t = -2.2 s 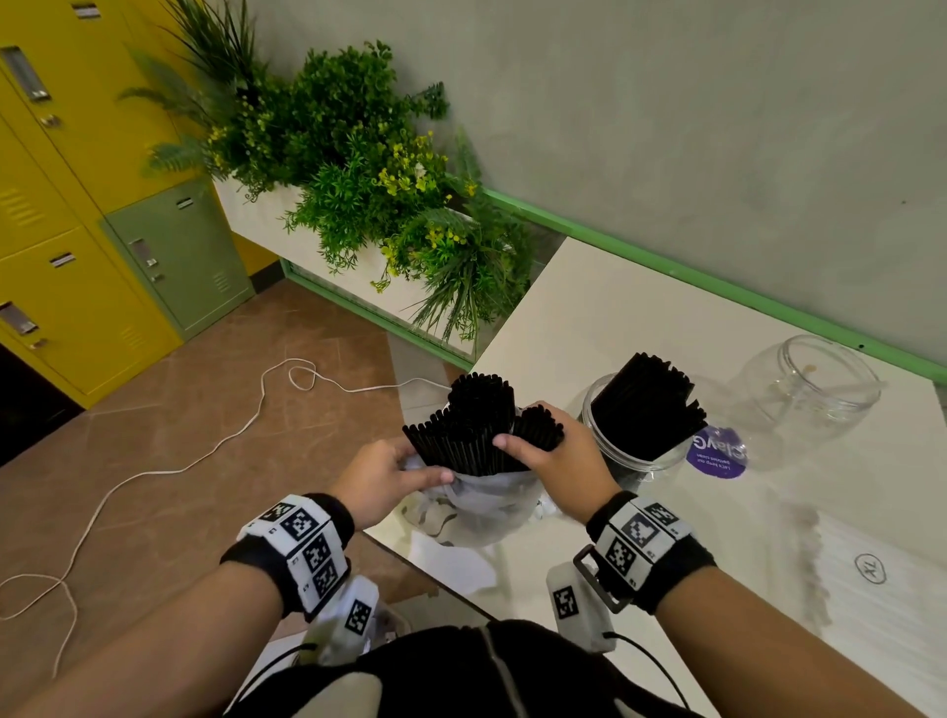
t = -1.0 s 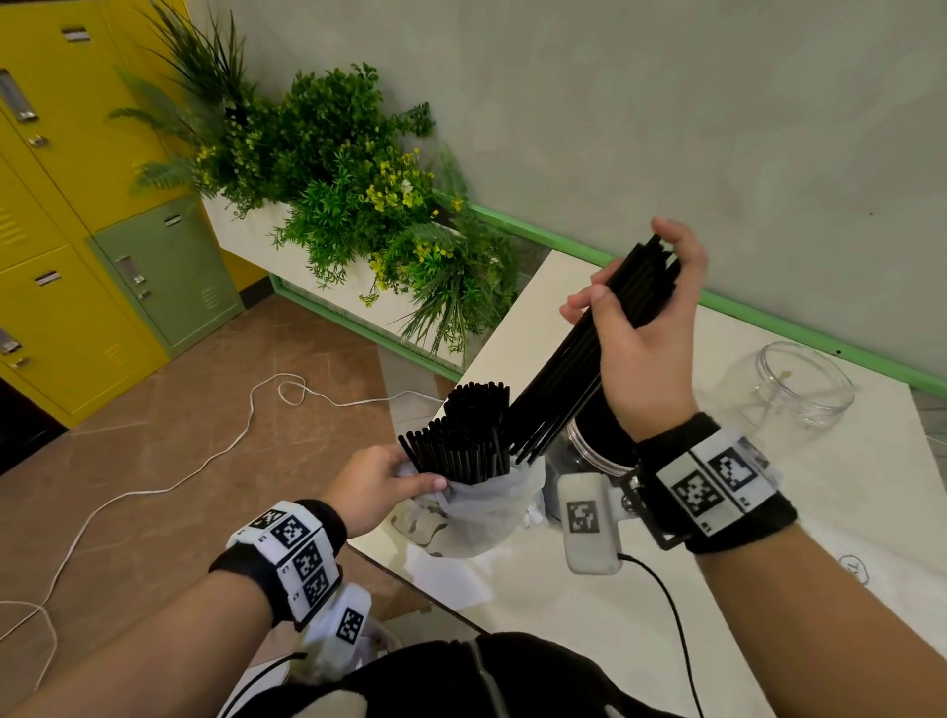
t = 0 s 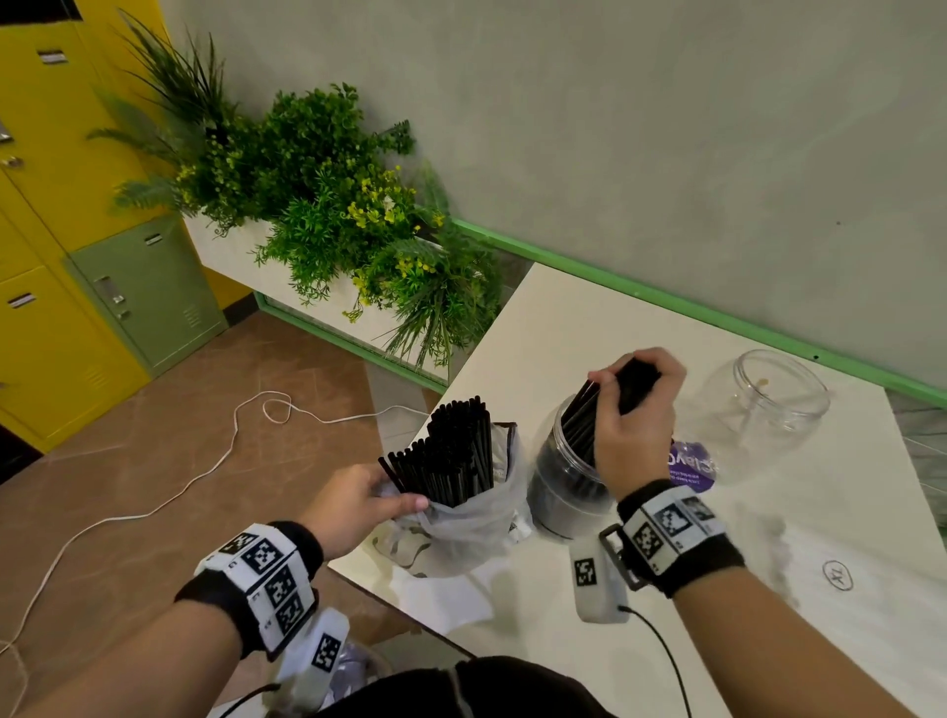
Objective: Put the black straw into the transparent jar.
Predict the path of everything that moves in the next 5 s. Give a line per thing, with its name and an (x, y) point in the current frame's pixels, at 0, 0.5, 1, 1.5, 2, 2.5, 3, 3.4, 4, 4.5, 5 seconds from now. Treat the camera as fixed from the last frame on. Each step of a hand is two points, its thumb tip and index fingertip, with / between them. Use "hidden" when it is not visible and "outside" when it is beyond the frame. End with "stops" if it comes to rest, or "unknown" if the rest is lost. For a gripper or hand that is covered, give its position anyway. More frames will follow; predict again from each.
bunch of black straws: (607, 401) (592, 419) hidden hidden hidden hidden hidden hidden hidden hidden hidden
left hand: (427, 497)/(403, 503) (426, 494)/(398, 510) (421, 493)/(386, 509) (421, 492)/(391, 508) (424, 491)/(378, 503) (421, 490)/(390, 504) (422, 487)/(391, 505) (422, 488)/(396, 503) (418, 493)/(412, 498) (415, 492)/(412, 495) (415, 489)/(400, 501)
right hand: (610, 378)/(632, 354) (567, 412)/(579, 403) (604, 384)/(619, 367) (660, 394)/(686, 367) (671, 391)/(656, 368) (579, 381)/(596, 349) (620, 388)/(625, 358) (570, 394)/(587, 373) (587, 370)/(590, 360) (598, 363)/(595, 363) (610, 360)/(611, 350)

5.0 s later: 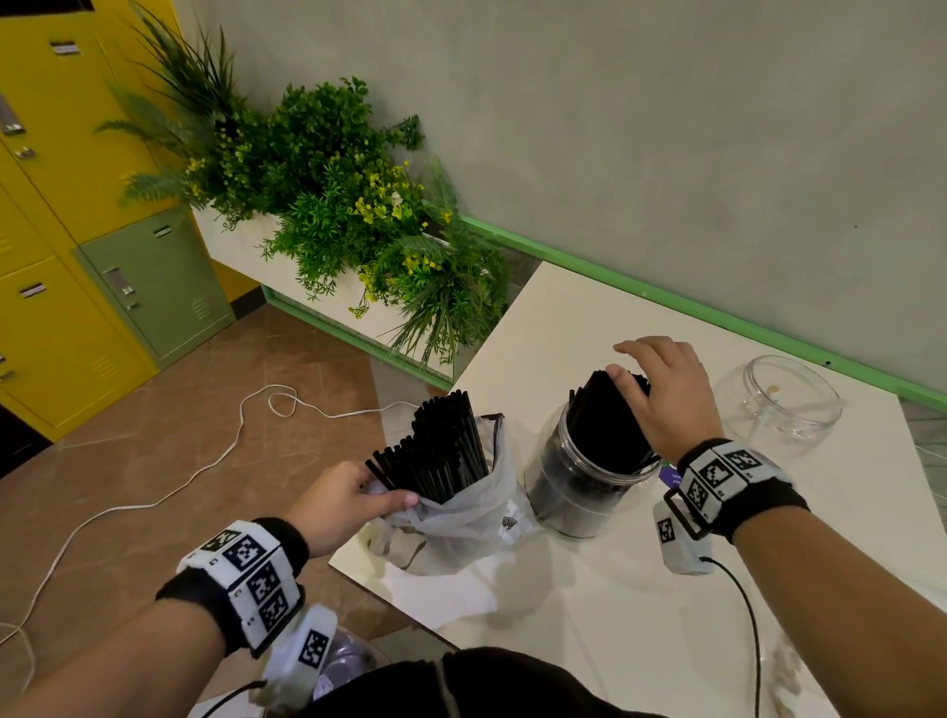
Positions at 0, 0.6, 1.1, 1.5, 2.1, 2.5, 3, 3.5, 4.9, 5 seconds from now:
bunch of black straws: hidden hidden (487, 459) (500, 452) (534, 411) (551, 396) (565, 385) (695, 304) (695, 357) (683, 359)
plastic bag of black straws: (445, 497) (444, 505) (442, 508) (448, 507) (457, 503) (458, 504) (462, 508) stops
left hand: (417, 490)/(401, 503) (422, 503)/(422, 492) (422, 507)/(425, 492) (425, 503)/(422, 496) (422, 497)/(389, 514) (428, 498)/(402, 511) (438, 495)/(416, 503) stops
right hand: (617, 364)/(618, 354) (444, 494)/(467, 395) (452, 492)/(466, 449) (462, 470)/(482, 457) (524, 366)/(539, 318) (560, 328)/(556, 295) (565, 308)/(565, 271) (744, 225)/(789, 171) (750, 279)/(770, 234) (738, 285)/(752, 241)

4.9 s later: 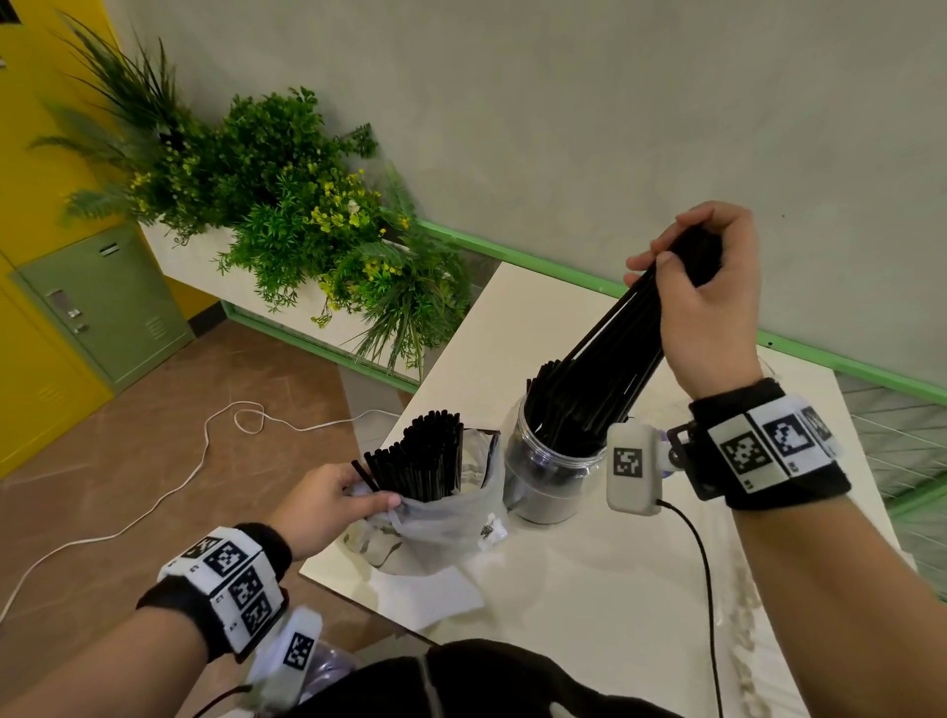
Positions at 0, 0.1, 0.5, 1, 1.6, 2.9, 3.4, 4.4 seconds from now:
bunch of black straws: (627, 340) (617, 344) (619, 351) (646, 334) (628, 354) (610, 373) hidden hidden
left hand: (403, 494)/(375, 507) (403, 493)/(377, 506) (401, 489)/(376, 501) (404, 492)/(380, 505) (399, 493)/(375, 508) (398, 491)/(375, 503) (400, 487)/(374, 496) (394, 487)/(355, 513)
right hand: (670, 267)/(681, 225) (661, 273)/(667, 231) (669, 276)/(681, 237) (704, 263)/(733, 222) (668, 287)/(686, 245) (585, 362)/(575, 351) (592, 378)/(590, 345) (542, 369)/(545, 351)

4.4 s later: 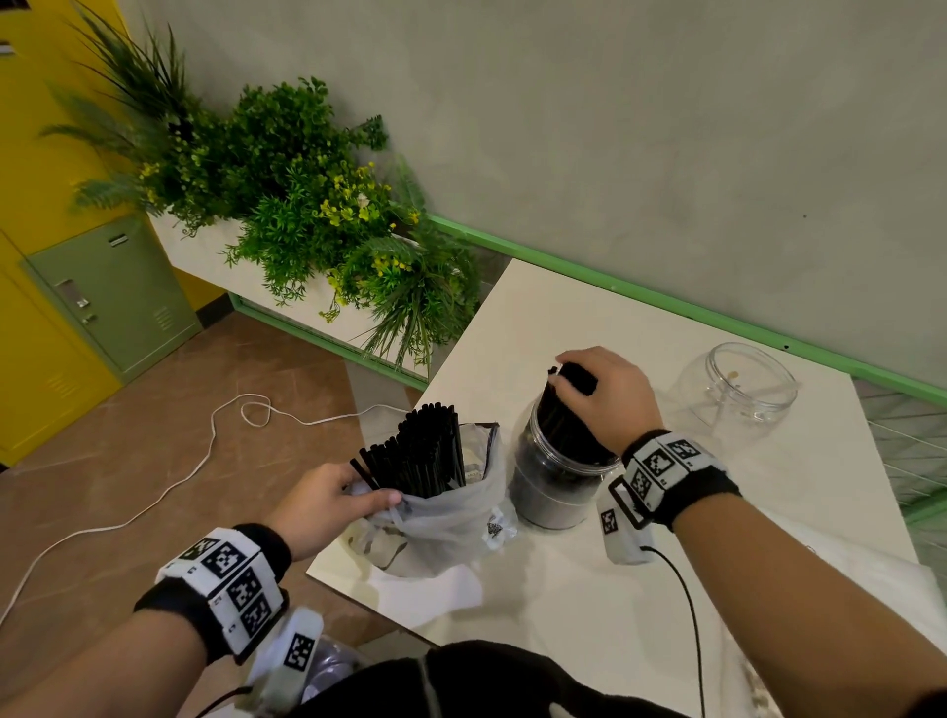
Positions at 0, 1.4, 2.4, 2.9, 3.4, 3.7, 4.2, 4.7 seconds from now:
right hand: (557, 373)/(560, 354) (561, 397)/(603, 334) (530, 407)/(542, 352) (575, 367)/(581, 360) (613, 401)/(648, 363) (628, 442)/(641, 424) (648, 388)/(663, 367) (539, 401)/(581, 340)

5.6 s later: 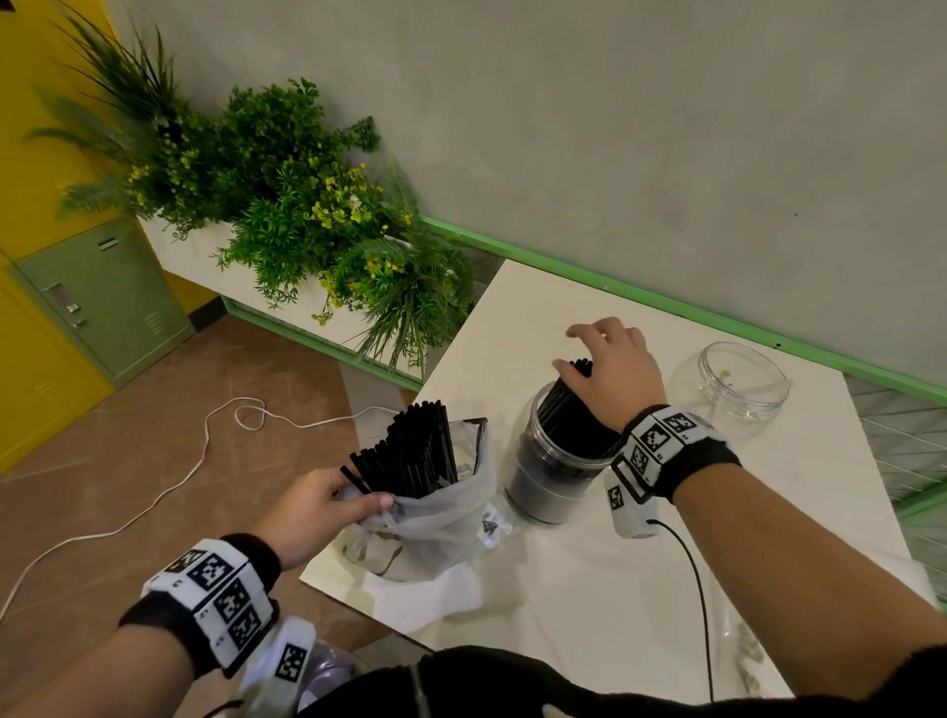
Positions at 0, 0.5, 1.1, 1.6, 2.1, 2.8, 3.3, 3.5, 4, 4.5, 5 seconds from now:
bunch of black straws: hidden hidden hidden hidden hidden (466, 458) (504, 408) (490, 418) (555, 372) (650, 384) (590, 412)
plastic bag of black straws: (420, 497) (424, 498) (427, 499) (426, 506) (416, 510) (415, 509) (428, 504) (432, 506) (434, 500) stops
left hand: (395, 495)/(370, 518) (395, 493)/(372, 512) (404, 495)/(397, 502) (411, 505)/(400, 506) (399, 504)/(404, 488) (396, 497)/(380, 509) (398, 492)/(363, 504) (406, 493)/(404, 491) (408, 486)/(404, 486) (409, 484)/(409, 472) (409, 485)/(412, 468)
right hand: (560, 362)/(569, 342) (552, 379)/(547, 367) (535, 405)/(555, 357) (417, 498)/(440, 434) (414, 500)/(429, 452) (432, 469)/(438, 465) (508, 363)/(522, 321) (490, 378)/(491, 328) (573, 299)/(604, 260) (670, 329)/(706, 292) (571, 396)/(581, 382)

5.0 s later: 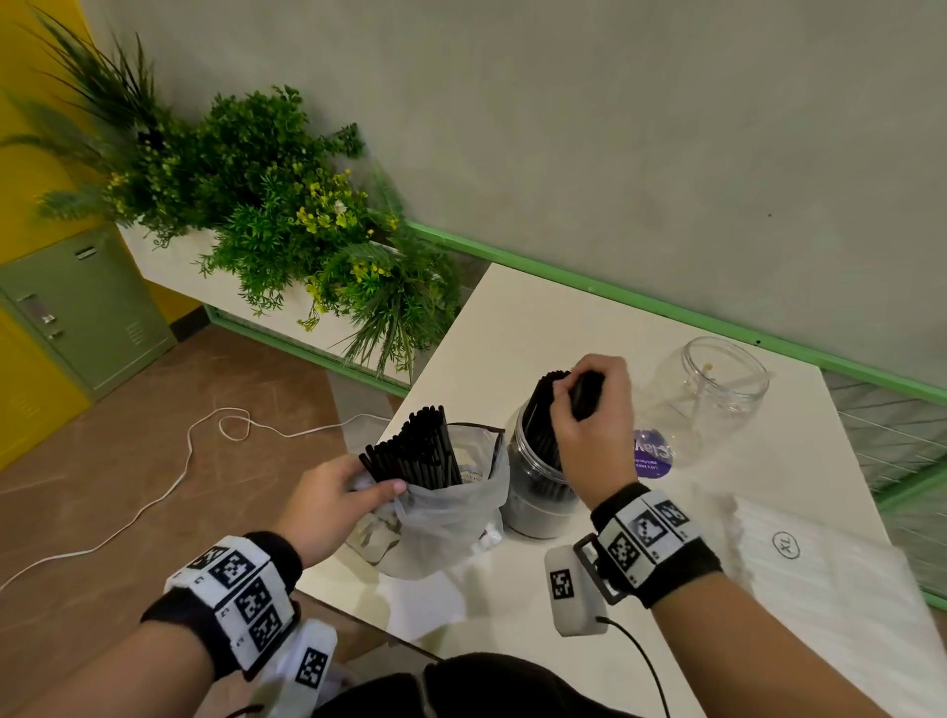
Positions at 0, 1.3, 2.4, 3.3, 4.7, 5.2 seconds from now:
right hand: (558, 388)/(567, 372) (578, 421)/(562, 392) (539, 420)/(567, 360) (569, 403)/(601, 353) (539, 382)/(548, 381) (597, 409)/(609, 353)

